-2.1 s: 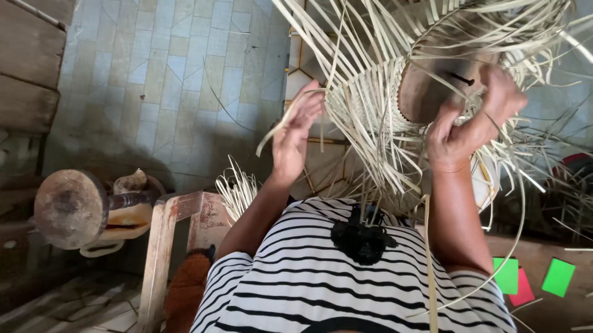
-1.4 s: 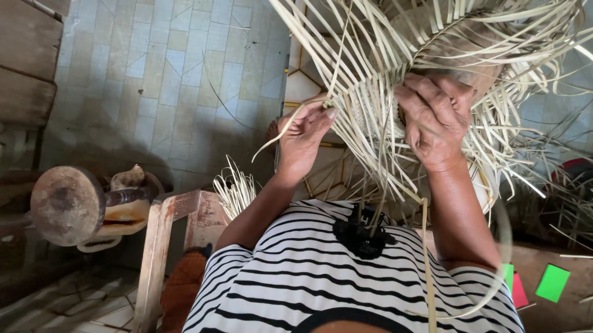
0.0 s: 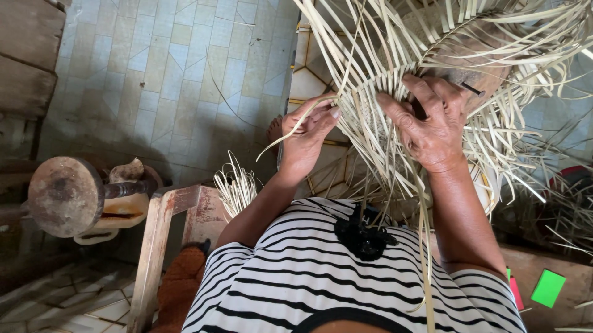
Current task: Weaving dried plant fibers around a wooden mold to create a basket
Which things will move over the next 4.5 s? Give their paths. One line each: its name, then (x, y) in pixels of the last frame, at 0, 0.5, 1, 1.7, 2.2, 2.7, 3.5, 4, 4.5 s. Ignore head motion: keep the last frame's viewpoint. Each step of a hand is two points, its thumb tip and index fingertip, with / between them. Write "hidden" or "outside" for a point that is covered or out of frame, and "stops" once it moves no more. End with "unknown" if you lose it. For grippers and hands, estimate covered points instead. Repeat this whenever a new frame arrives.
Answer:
partly woven fiber basket on wooden mold: (408, 81) (407, 82) (406, 82) (409, 81) (415, 83) (407, 90) (405, 99) (404, 95) (397, 94)
left hand: (341, 112)/(337, 94) (344, 112)/(339, 92) (340, 111)/(339, 93) (349, 90)/(344, 79) (355, 91)/(360, 89) (349, 117)/(384, 123) (338, 132)/(384, 128) (338, 133)/(387, 131) (337, 136)/(379, 135)
right hand: (407, 102)/(380, 95) (390, 103)/(363, 96) (390, 107)/(359, 101) (378, 127)/(366, 120) (383, 106)/(359, 96) (399, 195)/(395, 191) (418, 72)/(423, 62) unknown

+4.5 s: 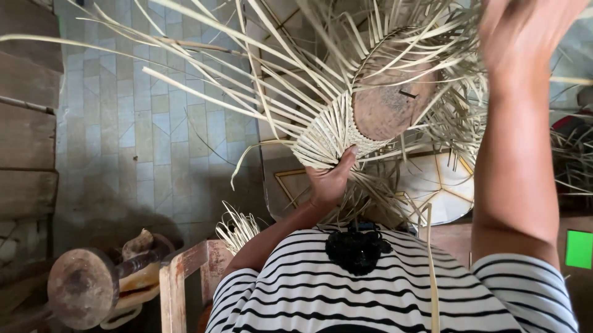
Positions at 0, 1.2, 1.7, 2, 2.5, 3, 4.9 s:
partly woven fiber basket on wooden mold: (357, 111) (364, 116) (360, 117) (357, 123) (346, 131) (352, 128) (362, 115)
left hand: (315, 162)/(352, 151) (317, 155)/(356, 152) (310, 147)/(294, 124) (265, 110)/(275, 86) (223, 77)/(211, 78) (293, 163)/(271, 125) (285, 128)/(327, 113)
right hand: (488, 2)/(480, 34) (516, 126)/(511, 130) (441, 119)/(435, 103) (385, 101)/(380, 93) (347, 96)/(358, 87) (358, 103)/(354, 98) unknown

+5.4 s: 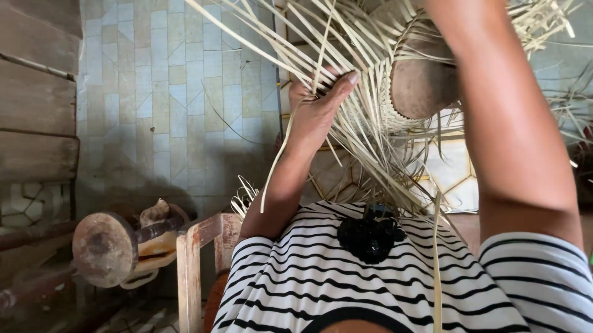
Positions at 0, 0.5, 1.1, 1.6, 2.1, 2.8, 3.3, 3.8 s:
partly woven fiber basket on wooden mold: (393, 83) (415, 100) (424, 105) (417, 106) (414, 108) (414, 101) stops
loose dried fiber strand: hidden (529, 278) (526, 275) (521, 271) (568, 300) (580, 175) (506, 137) (420, 93)
left hand: (305, 91)/(355, 76) (372, 80)/(362, 70) (384, 84)/(377, 86) (377, 84)/(371, 87) (373, 84)/(362, 85) (358, 102)/(351, 71) (352, 107)/(341, 73) (334, 124)/(328, 124)
right hand: outside/(520, 3) (591, 305)/(577, 299) (493, 287)/(501, 281) (500, 281)/(502, 283) (584, 287)/(579, 289) outside/(592, 151) unknown

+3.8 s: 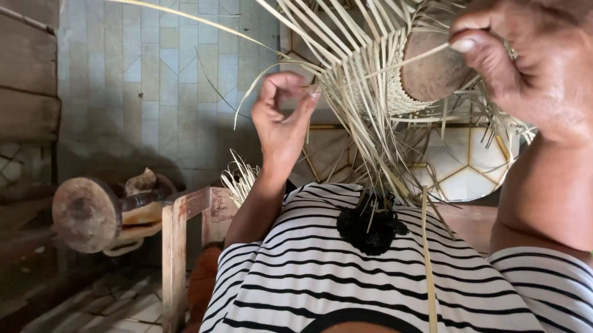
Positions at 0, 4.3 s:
left hand: (312, 91)/(305, 90) (313, 115)/(300, 96)
right hand: (462, 29)/(457, 34) (587, 26)/(589, 10)

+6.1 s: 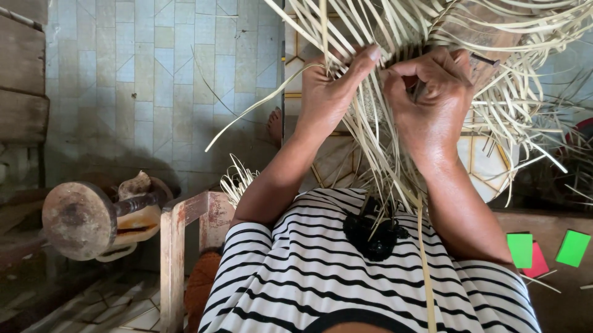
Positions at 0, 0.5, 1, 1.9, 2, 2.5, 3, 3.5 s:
partly woven fiber basket on wooden mold: (417, 57) (420, 56) (417, 79) (432, 57) (423, 69) (424, 68) (410, 70) (412, 71)
left hand: (367, 70)/(368, 73) (367, 79)/(368, 67) (371, 74)/(369, 62) (386, 66)/(383, 59) (389, 58)/(383, 55) (325, 86)/(319, 87) (315, 79)/(371, 66) (312, 78)/(371, 67)
right hand: (393, 70)/(390, 76) (402, 61)/(407, 73) (451, 31)/(425, 27) (381, 91)/(366, 117) (345, 99)/(333, 110) (338, 80)/(363, 64) (445, 7)/(419, 9) (401, 30)/(389, 42)

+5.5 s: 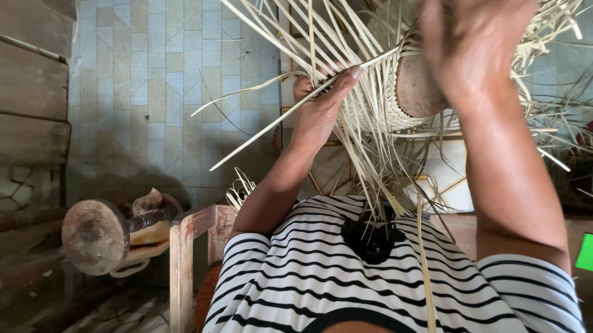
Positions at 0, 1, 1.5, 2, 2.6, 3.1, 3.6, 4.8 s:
partly woven fiber basket on wooden mold: (397, 81) (386, 86) (381, 88) (383, 90) stops
left hand: (305, 89)/(358, 76) (332, 130)/(313, 95) (309, 131)/(306, 128) (315, 110)/(305, 100) (315, 116)/(308, 108) (335, 135)/(330, 125) (290, 114)/(284, 100) (310, 90)/(306, 88)
right hand: (422, 20)/(401, 21) (354, 53)/(352, 54) (357, 56)/(356, 64) (363, 55)/(365, 66) (363, 57)/(362, 65) (358, 57)/(370, 70) (359, 58)/(372, 74) (367, 59)/(365, 69)

